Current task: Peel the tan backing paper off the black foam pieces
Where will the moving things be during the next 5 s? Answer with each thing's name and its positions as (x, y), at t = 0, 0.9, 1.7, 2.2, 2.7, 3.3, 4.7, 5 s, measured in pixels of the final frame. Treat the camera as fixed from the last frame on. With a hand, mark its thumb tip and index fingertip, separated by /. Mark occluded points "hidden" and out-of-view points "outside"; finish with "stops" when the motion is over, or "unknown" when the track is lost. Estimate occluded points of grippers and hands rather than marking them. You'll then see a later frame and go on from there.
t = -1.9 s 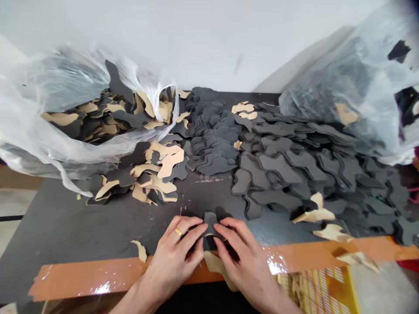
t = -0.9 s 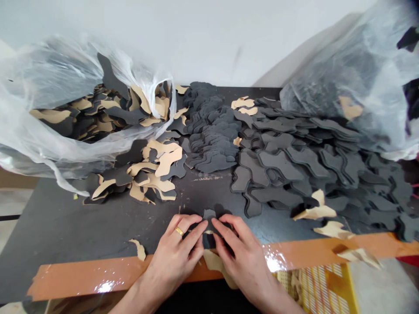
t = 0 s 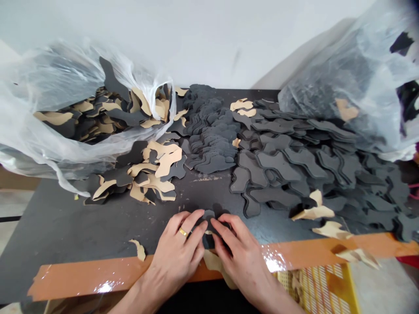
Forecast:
layered black foam piece: (209, 224) (211, 225) (209, 221) (211, 225) (212, 227) (213, 225) (208, 243) (207, 242)
tan backing paper scrap: (209, 232) (208, 233) (204, 231) (224, 238) (245, 246) (227, 239) (219, 242) (218, 243)
left hand: (197, 234)/(207, 224) (199, 230)/(207, 227) (197, 227)/(208, 220) (194, 232)/(207, 225) (192, 232)/(203, 236) (192, 230)/(200, 236) (205, 243)/(211, 234) (204, 242)/(208, 230)
right hand: (220, 237)/(210, 221) (222, 235)/(215, 225) (218, 229)/(207, 233) (233, 277)/(248, 283) (240, 241)/(256, 260) (237, 242)/(239, 249) (230, 242)/(218, 241) (230, 244)/(219, 244)

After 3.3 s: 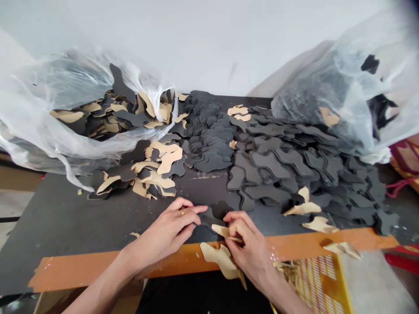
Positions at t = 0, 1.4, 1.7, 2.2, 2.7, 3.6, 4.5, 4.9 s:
layered black foam piece: (211, 219) (206, 235) stops
tan backing paper scrap: (224, 232) (216, 234) (216, 234) (215, 237) (215, 238) (215, 236) hidden hidden
left hand: (192, 223)/(199, 229) (203, 235)/(209, 227) (202, 235)/(207, 223) (201, 236)/(205, 227) (203, 235)/(206, 228) (202, 238)/(208, 230) stops
right hand: (233, 235)/(235, 240) (227, 234)/(216, 233) (226, 235)/(217, 235) (222, 241)/(215, 237) (223, 242)/(216, 238) (226, 240)/(217, 236) (225, 241)/(215, 235) (266, 236)/(245, 231)

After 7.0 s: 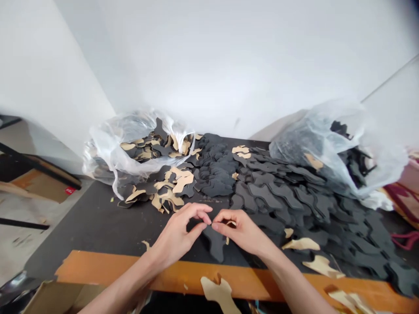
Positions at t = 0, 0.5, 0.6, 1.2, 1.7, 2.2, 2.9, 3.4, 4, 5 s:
layered black foam piece: (213, 238) (209, 217) (209, 216) (211, 227) (203, 226) (203, 231) (203, 230) (204, 228) (205, 221) (223, 218)
tan backing paper scrap: (229, 229) (229, 209) (229, 209) (226, 215) (225, 221) (225, 222) (223, 216) (224, 215) (225, 218) (244, 215)
left hand: (203, 223)/(211, 211) (208, 206)/(203, 201) (209, 205)/(204, 200) (209, 208)/(203, 203) (205, 207)/(198, 201) (207, 206)/(197, 202) (207, 205)/(199, 202) (206, 205)/(199, 202) (209, 207)/(198, 201) (208, 207)/(207, 214)
right hand: (213, 224)/(215, 230) (215, 205)/(214, 206) (216, 206)/(213, 204) (213, 212)/(215, 217) (212, 219)/(215, 224) (212, 218)/(215, 223) (209, 216)/(214, 218) (210, 213)/(214, 216) (213, 210)/(215, 203) (230, 204)/(224, 203)

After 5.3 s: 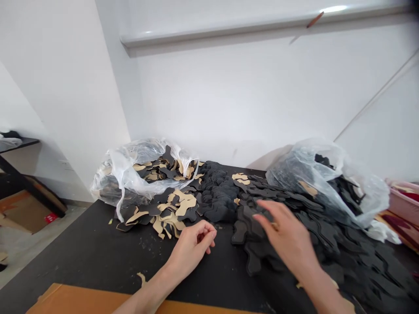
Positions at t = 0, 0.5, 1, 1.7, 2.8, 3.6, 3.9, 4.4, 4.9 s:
tan backing paper scrap: hidden hidden hidden (235, 231) (232, 254) (234, 245) (233, 245) (238, 237) (234, 240)
plain black foam piece: hidden (219, 215) (199, 257) (211, 251) stops
black foam piece with tan backing: hidden (181, 205) (184, 207) (214, 225) (212, 259) (211, 240) (211, 239) (216, 230) (215, 237)
left hand: (214, 232)/(215, 240) (189, 212)/(191, 210) (184, 207)/(186, 204) (217, 237)/(215, 236) (209, 251)/(209, 256) (210, 238)/(209, 242) (208, 237)/(208, 242) (207, 233)/(205, 238) (210, 232)/(216, 231)
right hand: (257, 213)/(258, 201) (228, 217)/(226, 212) (212, 263)/(207, 252) (214, 227)/(218, 231) (216, 246)/(215, 253) (214, 238)/(216, 243) (216, 237)/(216, 242) (221, 227)/(225, 235) (216, 233)/(221, 240)

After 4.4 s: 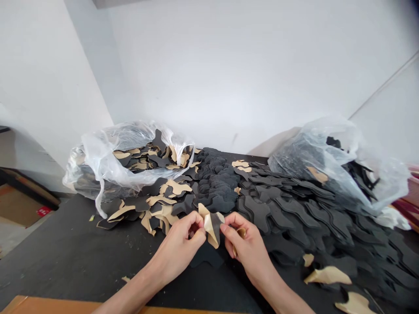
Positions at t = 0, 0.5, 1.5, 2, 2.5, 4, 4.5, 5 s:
tan backing paper scrap: (240, 234) (235, 237) (232, 247) (230, 248) (230, 247) (230, 252) (234, 246) (231, 248)
black foam piece with tan backing: (213, 226) (212, 235) (209, 235) (208, 238) (209, 237) (207, 241) (212, 248) (210, 249)
left hand: (204, 229)/(201, 236) (207, 230)/(214, 229) (208, 235)/(213, 235) (204, 233)/(210, 239) (209, 235)/(213, 237) (196, 227)/(201, 234) (207, 232)/(213, 239) (207, 234)/(214, 240)
right hand: (220, 222)/(225, 231) (214, 229)/(220, 236) (218, 236)/(215, 244) (216, 238)/(215, 249) (218, 237)/(217, 247) (220, 246)/(218, 253) (219, 242)/(219, 247) (218, 242)/(218, 250)

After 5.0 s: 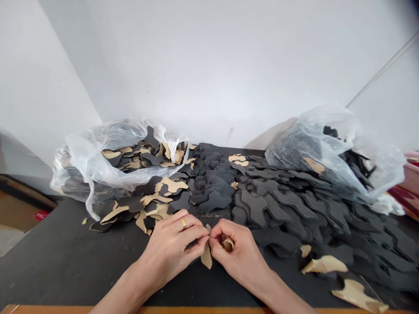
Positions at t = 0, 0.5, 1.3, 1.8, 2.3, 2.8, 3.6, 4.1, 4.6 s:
tan backing paper scrap: (228, 244) (226, 246) (232, 245) (229, 250) (226, 254) (232, 244) (237, 229) (235, 228) (233, 232)
black foam piece with tan backing: (206, 247) (205, 248) (206, 227) (208, 218) (207, 218) (205, 224) (209, 236) (209, 234) (205, 229)
left hand: (203, 232)/(209, 237) (199, 231)/(206, 239) (197, 220)/(196, 223) (209, 231)/(206, 237) (205, 231)/(203, 236) (203, 233)/(201, 237) (202, 224)/(204, 223) (200, 223)/(199, 225) (205, 226)/(203, 235)
right hand: (214, 239)/(215, 247) (214, 240)/(215, 249) (219, 233)/(214, 237) (219, 236)/(212, 231) (218, 233)/(210, 234) (217, 233)/(211, 239) (214, 227)/(218, 231) (213, 223)/(217, 228) (208, 225)/(214, 231)

